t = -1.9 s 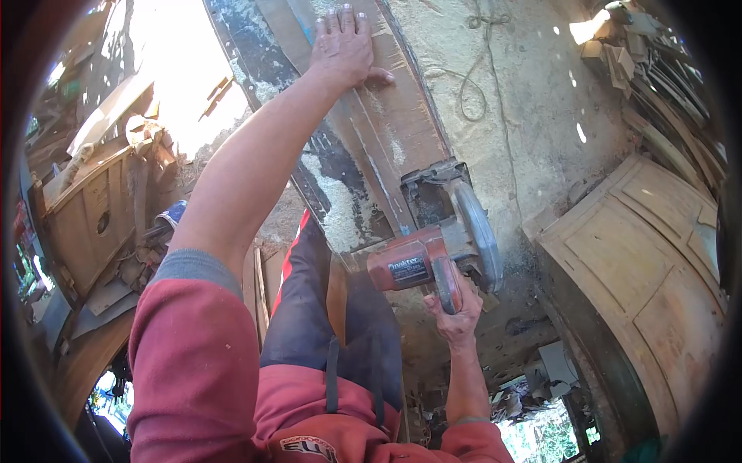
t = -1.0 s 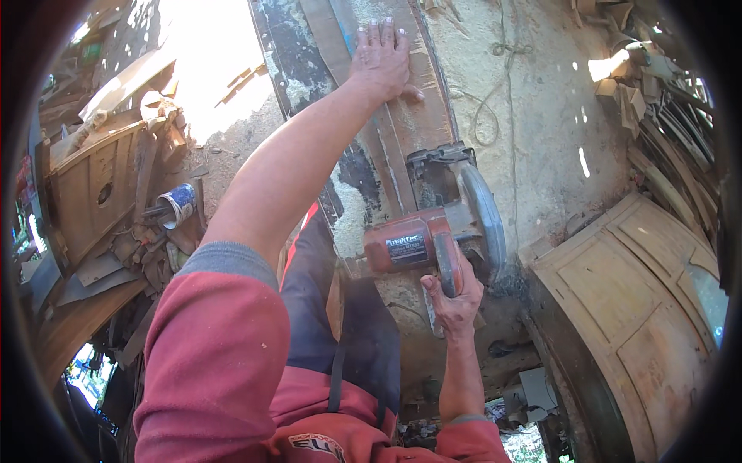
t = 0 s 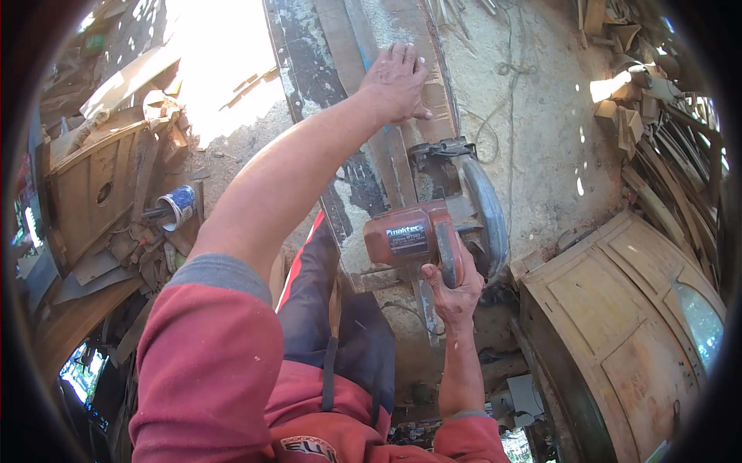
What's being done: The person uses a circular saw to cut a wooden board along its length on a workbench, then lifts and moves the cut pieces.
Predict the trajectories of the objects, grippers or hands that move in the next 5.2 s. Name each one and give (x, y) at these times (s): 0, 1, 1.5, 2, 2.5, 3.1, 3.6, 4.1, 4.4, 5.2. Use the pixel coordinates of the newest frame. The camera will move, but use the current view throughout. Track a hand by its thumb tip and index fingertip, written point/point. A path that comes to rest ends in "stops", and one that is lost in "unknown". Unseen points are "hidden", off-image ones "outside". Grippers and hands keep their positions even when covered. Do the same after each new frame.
red circular saw: (441, 225) (432, 180) (428, 150) (427, 134) (423, 125) (417, 95) (412, 71) (402, 43) (399, 37) (403, 33)
left hand: (424, 120)/(420, 60) (391, 117)/(425, 67) (394, 107)/(425, 72) (388, 85)/(422, 41) (375, 55)/(407, 3) (383, 51)/(410, 6) unknown
right hand: (422, 266)/(452, 232) (421, 221)/(448, 189) (412, 185)/(443, 154) (407, 170)/(443, 145) (404, 164)/(437, 140) (398, 128)/(434, 107) (392, 101)/(427, 80) (381, 68)/(416, 54) (376, 57)/(409, 45) (363, 41)/(398, 32)

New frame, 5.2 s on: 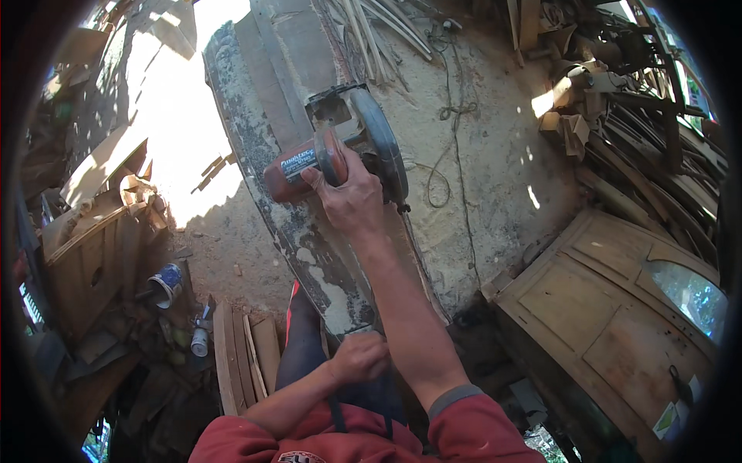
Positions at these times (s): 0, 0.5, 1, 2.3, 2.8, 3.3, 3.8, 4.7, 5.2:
red circular saw: (336, 150) (335, 153) (324, 133) (299, 88) (292, 66) (286, 56) (283, 41) (276, 21) (292, 10)
left hand: (382, 350)/(391, 348) (416, 255)/(406, 231) (418, 260)/(410, 235) (406, 258)/(408, 234) (417, 260)/(409, 233) (424, 259)/(414, 232) (425, 260)/(414, 232) unknown
right hand: (304, 172)/(332, 144) (306, 166)/(336, 139) (297, 147)/(328, 119) (273, 86)/(302, 80) (269, 63)/(297, 61) (269, 47)/(288, 42) (261, 29)/(285, 34) (241, 13)/(270, 12) (233, 5)/(261, 4)

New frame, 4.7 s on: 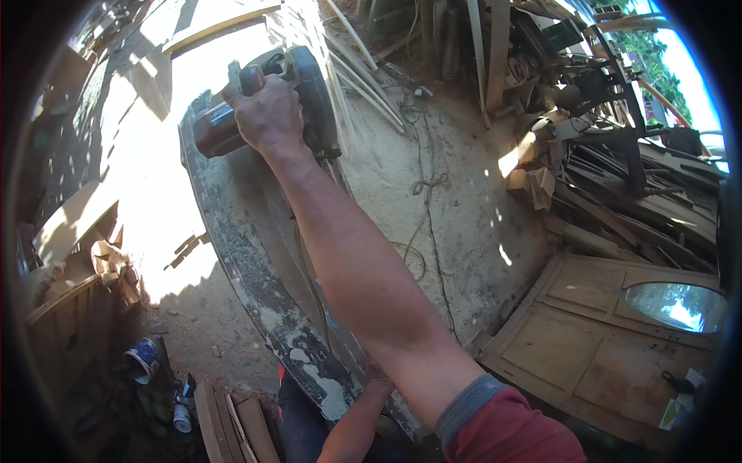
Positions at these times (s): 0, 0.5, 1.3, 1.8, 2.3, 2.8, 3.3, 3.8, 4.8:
red circular saw: (264, 106) (281, 93) (277, 76) (278, 68) (478, 289) (445, 453) (380, 453) (373, 440) hidden
plywood saw guide: (290, 237) (290, 237) (290, 237) (290, 237) (355, 291) (356, 351) (297, 344) (296, 367) (295, 290)
long brown wooden board: hidden hidden hidden hidden hidden (377, 355) (377, 355) (377, 355) (404, 315)
right hand: (227, 92)/(257, 94) (219, 79)/(247, 81) (213, 60)/(240, 56) (219, 64)/(250, 64) (502, 282)/(488, 263) (458, 448)/(460, 443) (381, 435)/(382, 432) (369, 425)/(370, 423) (483, 444)/(489, 441)

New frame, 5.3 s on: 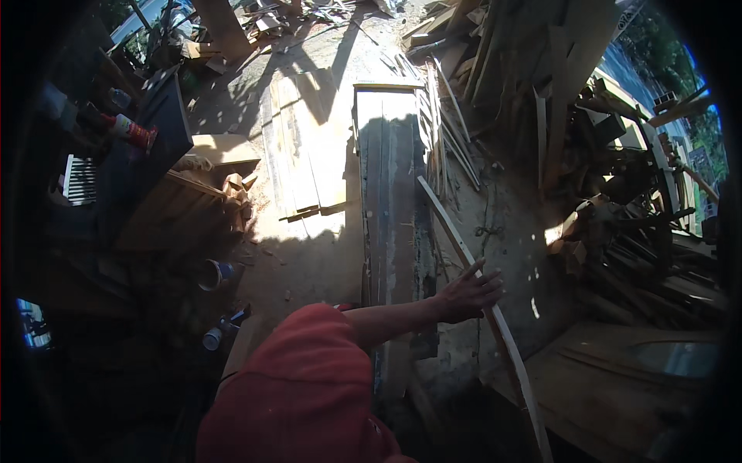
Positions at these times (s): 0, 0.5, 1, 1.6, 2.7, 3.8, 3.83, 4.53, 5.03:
long brown wooden board: (485, 289) (519, 429) (364, 183) (279, 143) (263, 173) (274, 159) stops
left hand: (484, 313)/(494, 293) (530, 403)/(529, 380) (329, 228)/(334, 226) (276, 118)/(281, 130) (255, 173)/(261, 178) (270, 165)/(267, 161) (269, 165)/(266, 161) (270, 169)/(271, 169) (269, 168)/(270, 167)

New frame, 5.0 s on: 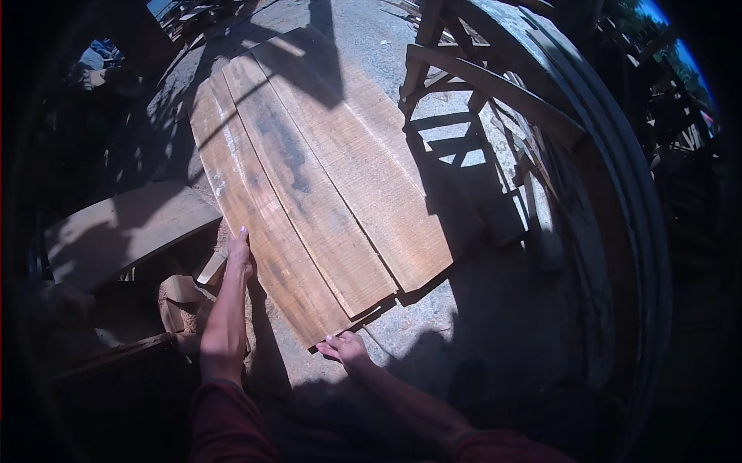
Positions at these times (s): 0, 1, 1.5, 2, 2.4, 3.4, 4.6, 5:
long brown wooden board: (255, 211) (241, 196) stops
wooden plank with dark stain: (297, 179) (297, 179) (297, 179) (297, 179) (301, 180) (329, 163) (327, 174) (314, 180)
left hand: (243, 226)/(245, 222) (298, 221)/(277, 222) (290, 223)/(281, 224) (292, 229)/(291, 228) (305, 221)/(306, 224) (289, 169)/(306, 164) (297, 156)/(300, 177) (299, 155)/(306, 182)
right hand: (327, 336)/(327, 340) (459, 256)/(456, 255) (414, 258)/(428, 260) (426, 277)/(427, 280) (378, 296)/(393, 283) (394, 258)/(391, 252) (365, 278)/(381, 270) (377, 294)/(373, 273)

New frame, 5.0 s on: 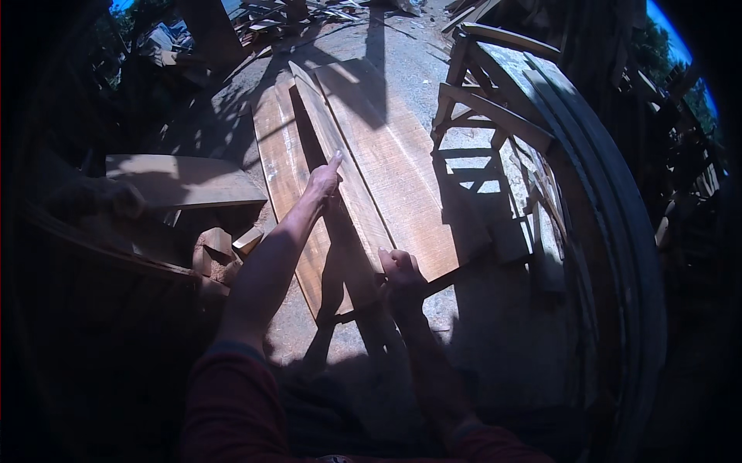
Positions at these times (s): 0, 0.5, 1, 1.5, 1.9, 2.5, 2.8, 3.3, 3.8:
wooden plank with dark stain: (345, 179) (333, 183) (333, 180) (331, 176) (332, 176) (313, 164) stops
left hand: (338, 154)/(340, 177) (329, 205)/(333, 206) (321, 204)/(324, 208) (325, 202)/(318, 213) (332, 206)/(323, 220) (331, 213)/(312, 215) (334, 202)/(325, 211) (340, 377)/(314, 366) (330, 448)/(307, 419)
right hand: (383, 274)/(382, 251) (378, 294)/(373, 273) (367, 288)/(382, 263) (366, 294)/(381, 274) (355, 295)/(375, 266) (347, 283)/(367, 262) (336, 253)/(347, 234) (488, 375)/(493, 362) outside/(537, 444)

